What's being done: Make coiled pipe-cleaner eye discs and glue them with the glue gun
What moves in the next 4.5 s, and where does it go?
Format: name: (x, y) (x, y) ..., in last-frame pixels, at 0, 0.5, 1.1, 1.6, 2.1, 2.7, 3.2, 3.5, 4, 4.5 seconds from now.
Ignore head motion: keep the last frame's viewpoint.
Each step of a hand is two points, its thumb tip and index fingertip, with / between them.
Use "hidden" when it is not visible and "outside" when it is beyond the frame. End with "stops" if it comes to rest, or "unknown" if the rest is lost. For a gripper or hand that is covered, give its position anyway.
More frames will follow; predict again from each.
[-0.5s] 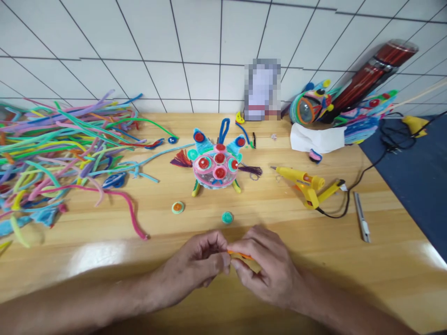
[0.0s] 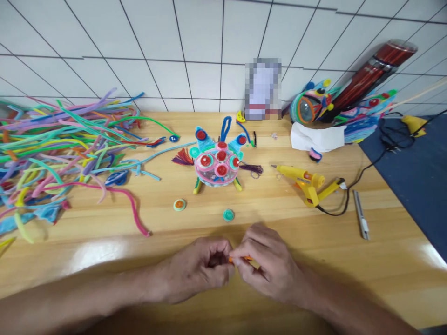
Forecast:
orange pipe cleaner: (236, 260) (240, 244) (240, 244) (250, 253) (246, 262) (241, 258) (229, 251) (221, 239) (224, 251) (221, 241)
left hand: (234, 283)/(227, 280) (236, 249)/(225, 255) (236, 267)/(221, 266) (238, 271)/(228, 272) (237, 280)/(229, 275) (231, 269)/(225, 272) (223, 265)/(212, 269) (219, 247)/(213, 248) (223, 260)/(215, 264) (215, 239)/(213, 245)
right hand: (244, 247)/(239, 259) (241, 240)/(236, 243) (250, 234)/(249, 236) (265, 248)/(267, 247) (258, 262)/(258, 259) (248, 261)/(248, 248) (228, 250)/(223, 253) (226, 238)/(227, 247) (232, 250)/(230, 260) (225, 239)/(230, 249)

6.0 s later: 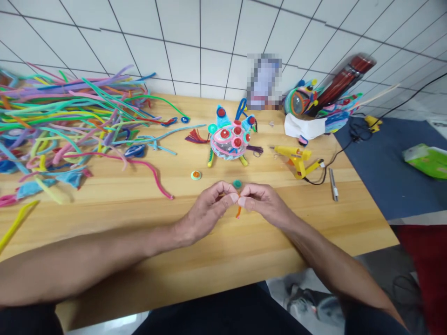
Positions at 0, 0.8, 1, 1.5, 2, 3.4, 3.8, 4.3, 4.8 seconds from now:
orange pipe cleaner: (239, 205) (248, 206) (249, 208) (246, 197) (242, 209) (239, 194) (242, 205) (247, 208) (243, 196)
left hand: (239, 195)/(234, 200) (244, 198)/(238, 201) (243, 203)/(237, 206) (243, 193)/(239, 197) (243, 192)/(234, 198) (240, 185)/(233, 196) (245, 195)/(236, 198) (245, 202)/(238, 202) (243, 191)/(237, 196)

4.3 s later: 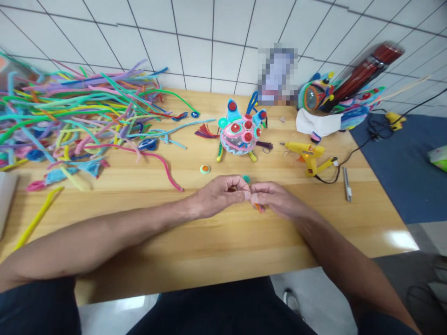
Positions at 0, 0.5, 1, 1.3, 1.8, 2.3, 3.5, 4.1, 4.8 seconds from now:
orange pipe cleaner: (256, 203) (252, 191) (247, 196) (258, 207) (246, 193) (248, 192) (249, 193) (246, 186) (248, 187)
left hand: (254, 196)/(246, 196) (252, 186)/(245, 190) (249, 186)/(242, 192) (255, 200)/(247, 200) (250, 181)/(241, 192) (250, 187)/(243, 191) (252, 191)/(246, 193) (247, 185)/(241, 187) (249, 186)/(244, 189)
right hand: (249, 198)/(255, 204) (250, 194)/(255, 198) (246, 194)/(250, 200) (249, 201)/(254, 205) (246, 193)/(250, 200) (248, 194)/(252, 200) (248, 197)/(253, 202) (250, 187)/(250, 188) (249, 188)/(247, 189)

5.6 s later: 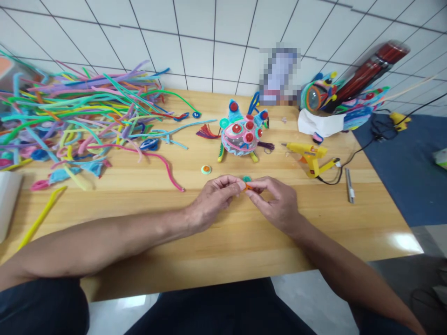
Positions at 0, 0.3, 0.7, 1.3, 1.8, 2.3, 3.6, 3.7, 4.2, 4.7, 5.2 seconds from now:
left hand: (248, 182)/(242, 190) (250, 191)/(244, 193) (251, 186)/(244, 192) (249, 185)/(243, 190) (250, 193)/(247, 195) (246, 184)/(241, 188) (250, 187)/(241, 194) (250, 188)/(243, 194) (251, 188)/(246, 192) (249, 187)/(240, 192) (250, 192)/(243, 197)

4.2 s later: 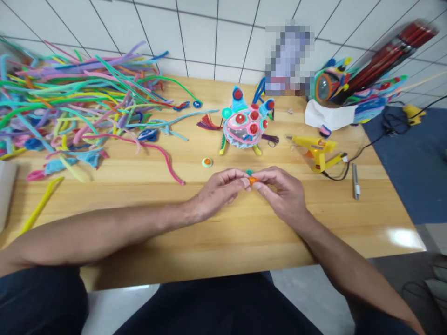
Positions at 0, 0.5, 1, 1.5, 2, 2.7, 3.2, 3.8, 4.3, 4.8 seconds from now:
orange pipe cleaner: (252, 181) (249, 180) (251, 186) (251, 185) (249, 187) (244, 158) (229, 88) (223, 103) (218, 117) (242, 143)
pink and blue pipe-cleaner monster mask: (244, 126) (244, 126) (244, 126) (244, 126) (244, 126) (244, 126) (243, 76) (222, 72) stops
yellow and green handled pliers: (257, 150) (257, 150) (257, 150) (257, 150) (257, 150) (257, 150) (257, 150) (257, 150) (238, 116) hidden
left hand: (253, 183)/(248, 187) (252, 182)/(242, 187) (252, 188)/(244, 192) (251, 186)/(246, 191) (249, 189)/(246, 195) (242, 161)/(240, 167) (227, 93)/(221, 103) (210, 85)/(206, 89) (220, 116)/(215, 126) (242, 141)/(237, 152)
right hand: (254, 183)/(251, 180) (252, 185)/(250, 182) (255, 184)/(250, 182) (253, 186)/(251, 184) (252, 188)/(252, 192) (265, 156)/(273, 143) (241, 97)/(256, 69) (238, 105)/(246, 93) (251, 129)/(253, 128) unknown

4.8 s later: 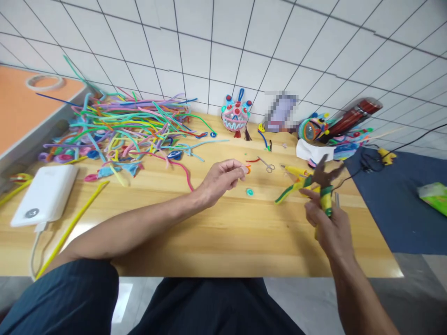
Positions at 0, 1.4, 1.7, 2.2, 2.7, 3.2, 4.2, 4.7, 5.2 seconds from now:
orange pipe cleaner: (248, 169) (243, 193) (243, 194) (246, 200) (246, 201) (245, 198) (244, 189) stops
yellow and green handled pliers: hidden (289, 195) (281, 204) stops
yellow hot glue gun: (298, 173) (298, 173) (298, 173) (298, 173) (298, 173) (303, 175) (281, 196) (268, 205) (266, 206)
left hand: (248, 168)/(244, 175) (243, 195)/(239, 199) (243, 196)/(240, 199) (246, 201)/(243, 205) (246, 203)/(244, 207) (244, 200)/(242, 201) (237, 192)/(237, 198) stops

